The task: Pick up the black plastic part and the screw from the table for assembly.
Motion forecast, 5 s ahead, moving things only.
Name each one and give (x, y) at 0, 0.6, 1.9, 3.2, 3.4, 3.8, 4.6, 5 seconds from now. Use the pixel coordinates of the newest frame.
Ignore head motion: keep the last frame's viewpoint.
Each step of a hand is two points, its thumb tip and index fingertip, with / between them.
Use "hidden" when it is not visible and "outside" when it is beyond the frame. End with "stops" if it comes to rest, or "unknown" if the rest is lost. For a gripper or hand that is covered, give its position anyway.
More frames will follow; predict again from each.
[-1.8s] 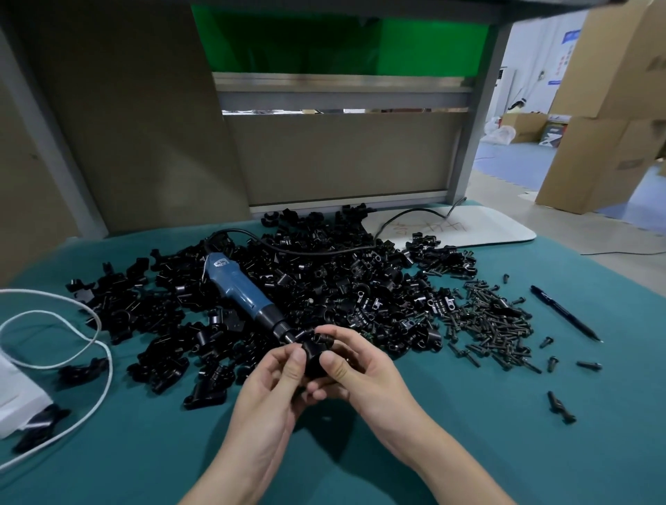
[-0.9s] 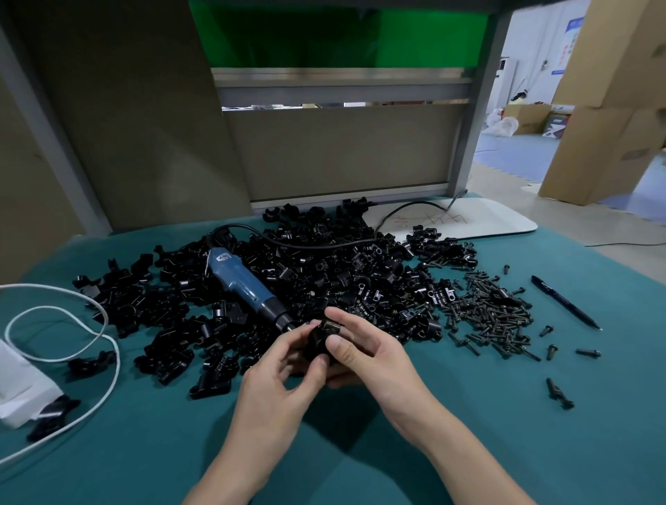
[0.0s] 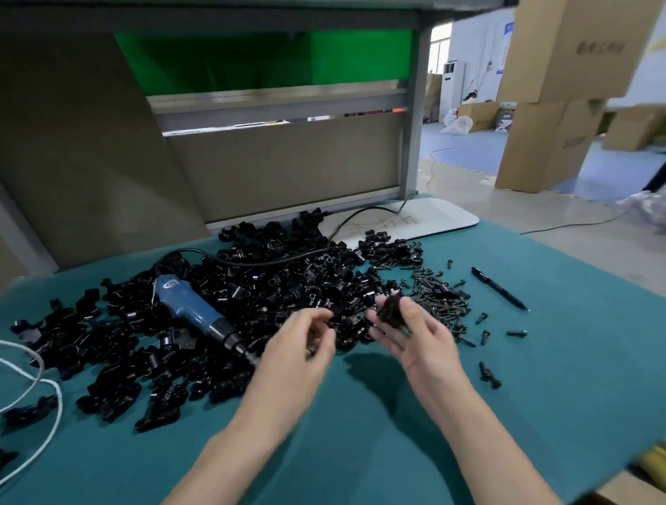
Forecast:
black plastic clamp assembly: (393, 311) (442, 312) (343, 370) stops
left hand: (332, 329)/(335, 314) (401, 342)/(397, 325) (311, 358)/(317, 356) (313, 357)/(317, 358) (317, 360)/(324, 367) (314, 355)/(323, 368) stops
right hand: (402, 302)/(385, 299) (453, 299)/(435, 296) (327, 370)/(318, 353) (328, 372)/(321, 357) stops

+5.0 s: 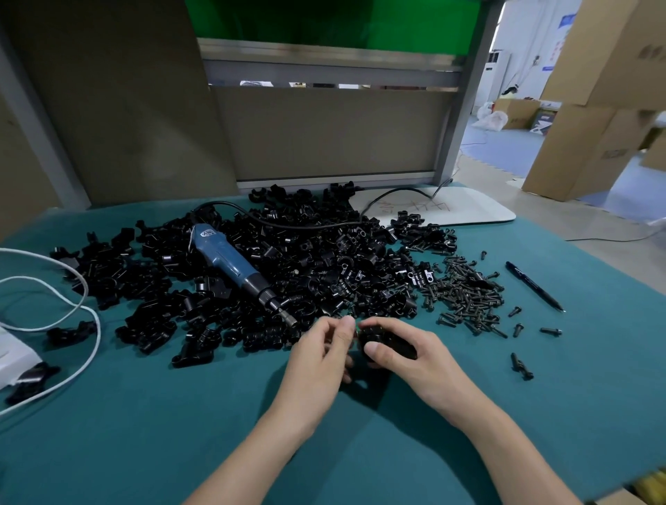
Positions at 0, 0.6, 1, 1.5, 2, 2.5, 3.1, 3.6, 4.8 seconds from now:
black plastic clamp assembly: (382, 343) (383, 342) (384, 341) (381, 343) (419, 303) (427, 308) (408, 319) (400, 322) (398, 325)
small dark screw: hidden hidden hidden hidden hidden hidden (380, 317) (383, 324) (382, 331)
left hand: (353, 320)/(361, 332) (359, 330)/(362, 325) (357, 329)/(360, 326) (355, 324)/(363, 335) (337, 330)/(337, 323) (345, 312)/(352, 298) (372, 320)/(377, 309) (379, 323)/(381, 327) (388, 333)/(385, 322)
right hand: (364, 341)/(357, 323) (365, 341)/(357, 323) (364, 343)/(357, 325) (363, 344)/(356, 327) (426, 293)/(415, 283) (430, 294)/(420, 289) (411, 304)/(391, 298) (404, 310)/(387, 301) (398, 313)/(380, 307)

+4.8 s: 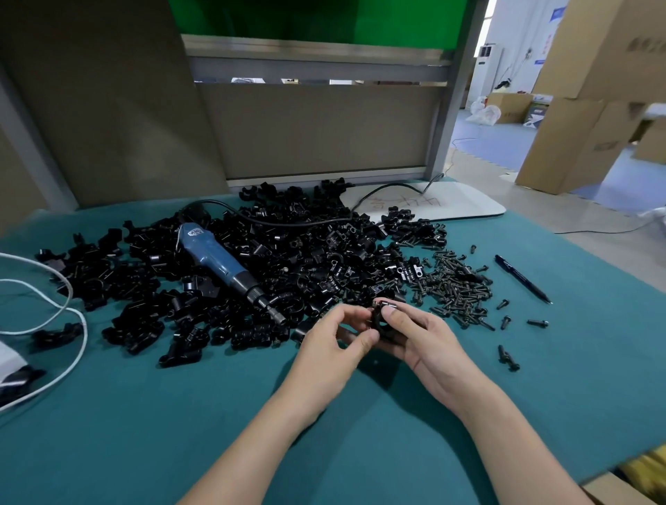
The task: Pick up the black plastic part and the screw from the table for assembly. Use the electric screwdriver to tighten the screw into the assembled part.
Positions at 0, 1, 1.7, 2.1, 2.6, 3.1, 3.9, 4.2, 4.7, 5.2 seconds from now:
black plastic clamp assembly: (385, 320) (385, 321) (384, 321) (384, 320) (384, 321) (384, 322) (383, 322) (385, 321) (386, 322) (348, 287)
left hand: (375, 328)/(372, 317) (372, 332)/(375, 326) (373, 334)/(376, 326) (375, 326)/(374, 322) (370, 334)/(377, 331) (372, 326)/(372, 329) (370, 326)/(372, 322) (370, 329)/(373, 324) (294, 280)/(288, 269) (241, 262)/(218, 266)
right hand: (384, 308)/(368, 303) (384, 309)/(368, 304) (383, 309)/(368, 304) (383, 309)/(367, 302) (383, 310)/(367, 303) (380, 310)/(366, 303) (379, 307)/(366, 301) (382, 308)/(366, 302) (385, 309)/(371, 301) (351, 273)/(334, 272)

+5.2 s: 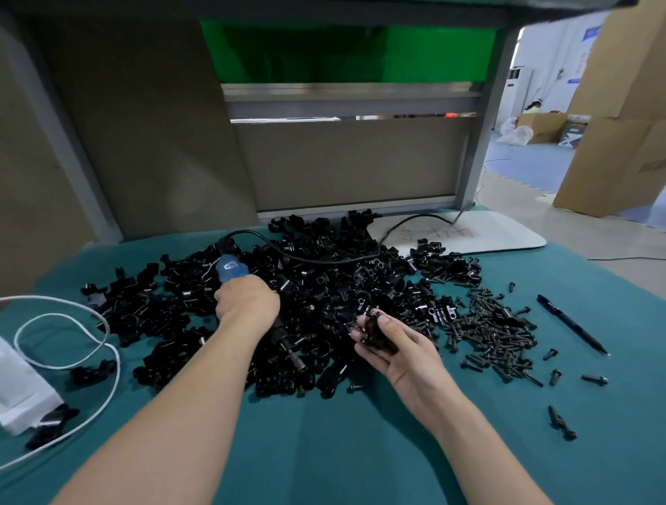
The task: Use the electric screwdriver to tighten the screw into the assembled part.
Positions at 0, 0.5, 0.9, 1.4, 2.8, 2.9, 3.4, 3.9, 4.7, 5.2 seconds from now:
black plastic clamp assembly: (377, 333) (382, 330) (385, 329) (387, 329) (394, 329) (388, 331) (385, 334) (384, 334) (390, 337) (405, 347)
blue electric screwdriver: (255, 306) (291, 258) (270, 271) (276, 283) (258, 288) (265, 290) (269, 296) (271, 296) (269, 295) (269, 311)
left hand: (268, 300)/(246, 304) (300, 234)/(297, 236) (277, 241)/(275, 250) (285, 252)/(281, 263) (260, 261)/(259, 271) (265, 262)/(264, 272) (269, 269)/(269, 278) (272, 270)/(272, 278) (253, 271)/(253, 278) (366, 291)/(370, 293)
right hand: (379, 319)/(362, 315) (385, 314)/(369, 312) (388, 313)/(373, 310) (388, 317)/(376, 308) (377, 322)/(378, 305) (370, 326)/(370, 309) (364, 329)/(365, 312) (365, 332)/(364, 313) (399, 307)/(381, 309) (427, 310)/(398, 315)

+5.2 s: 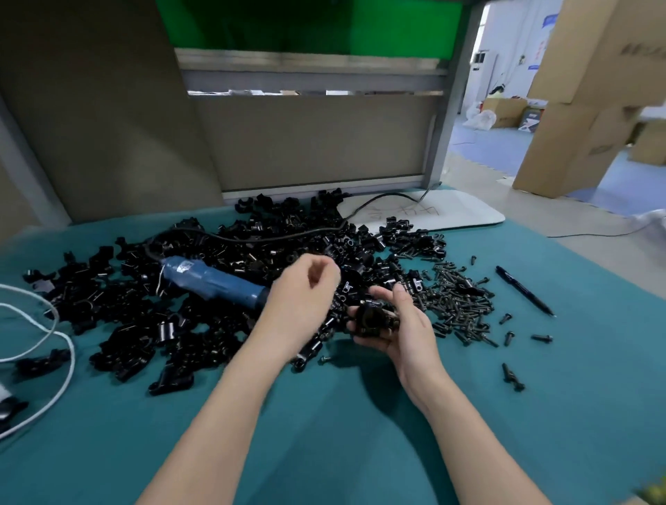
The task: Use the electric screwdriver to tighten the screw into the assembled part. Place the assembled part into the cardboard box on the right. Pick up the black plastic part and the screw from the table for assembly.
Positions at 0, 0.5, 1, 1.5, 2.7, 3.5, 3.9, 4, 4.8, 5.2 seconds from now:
black plastic clamp assembly: (375, 319) (557, 408) hidden hidden hidden hidden hidden hidden hidden hidden
black plastic clamp half: hidden hidden hidden hidden hidden (286, 321) (294, 315) (294, 314) (310, 304) (318, 297)
left hand: (335, 265)/(339, 267) (556, 392)/(540, 382) (620, 420)/(601, 377) (333, 351)/(285, 317) (302, 299)/(293, 311) (158, 325)/(143, 310) (200, 313)/(187, 310) (190, 307)/(180, 314) (321, 317)/(309, 278) (299, 301)/(288, 293)
right hand: (395, 282)/(368, 289) (558, 371)/(539, 376) outside/(665, 387) (363, 326)/(386, 293) (328, 278)/(322, 262) (271, 323)/(264, 308) (288, 306)/(285, 292) (289, 306)/(286, 287) (308, 290)/(294, 277) (319, 293)/(309, 270)

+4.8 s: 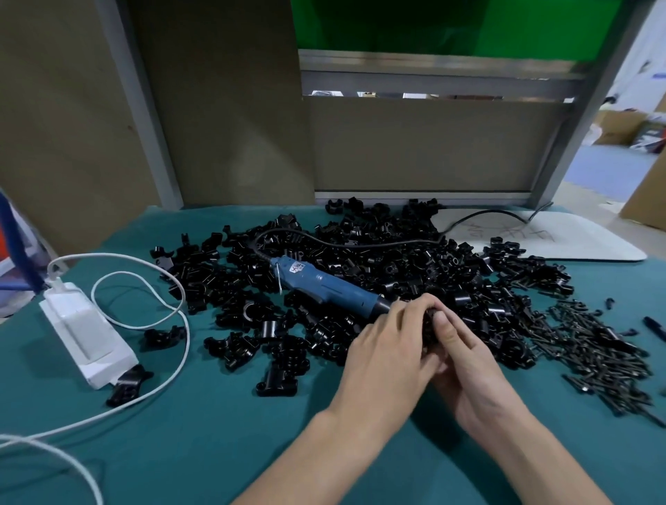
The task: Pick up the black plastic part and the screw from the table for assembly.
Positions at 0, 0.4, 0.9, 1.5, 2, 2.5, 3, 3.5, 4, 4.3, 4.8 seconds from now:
black plastic clamp half: (433, 329) (437, 322) (444, 325) (430, 329) (423, 324) (431, 322) (418, 323) (429, 327) (647, 353) (652, 363) (628, 352)
black plastic clamp half: hidden (409, 320) (408, 324) (405, 320) (396, 314) (414, 322) (405, 323) (417, 327) (635, 346) (641, 356) (615, 345)
left hand: (444, 347)/(436, 300) (423, 325)/(413, 313) (433, 326)/(409, 309) (420, 323)/(406, 288) (407, 310)/(393, 297) (406, 313)/(416, 313) (398, 309)/(413, 310) (404, 313)/(427, 318) (526, 384)/(522, 368) (548, 350)/(552, 325) (546, 349)/(553, 338)
right hand: (434, 313)/(414, 295) (438, 317)/(429, 289) (450, 312)/(445, 305) (432, 315)/(401, 314) (439, 314)/(414, 300) (431, 310)/(423, 289) (421, 326)/(414, 298) (431, 323)/(423, 302) outside/(624, 329) outside/(643, 336) (640, 335)/(608, 326)

